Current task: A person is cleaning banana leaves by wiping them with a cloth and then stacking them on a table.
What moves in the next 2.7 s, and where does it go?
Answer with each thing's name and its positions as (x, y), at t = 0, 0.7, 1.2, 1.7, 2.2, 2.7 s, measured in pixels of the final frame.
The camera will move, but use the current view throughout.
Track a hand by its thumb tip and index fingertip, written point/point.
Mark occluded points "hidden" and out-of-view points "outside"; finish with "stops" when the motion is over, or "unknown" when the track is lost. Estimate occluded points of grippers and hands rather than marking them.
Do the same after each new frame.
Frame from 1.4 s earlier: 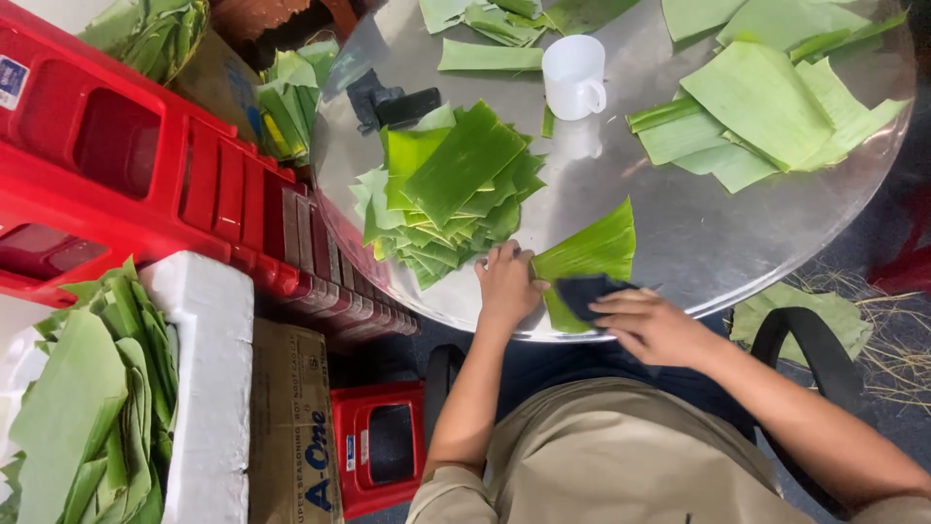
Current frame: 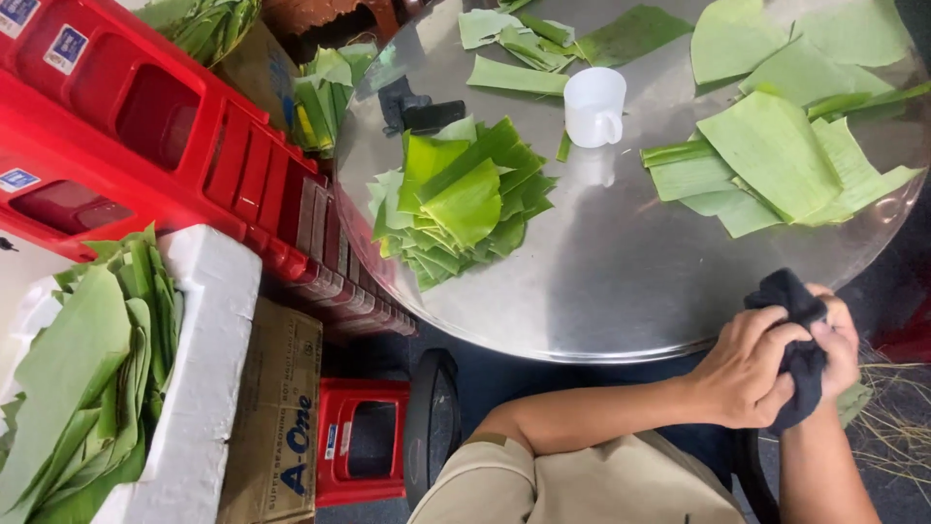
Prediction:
dark wiping cloth: (793, 342) (674, 278) (574, 317) (566, 307) (538, 326) (532, 322)
left hand: (790, 375)/(801, 328) (686, 278)/(651, 270) (577, 265)/(568, 266) (540, 303)/(563, 273) (545, 283)/(540, 281) (508, 298)/(505, 286)
right hand: (818, 325)/(812, 330) (683, 313)/(714, 273) (555, 329)/(570, 283) (582, 298)/(578, 290) (526, 349)/(536, 294) (594, 306)/(585, 288)

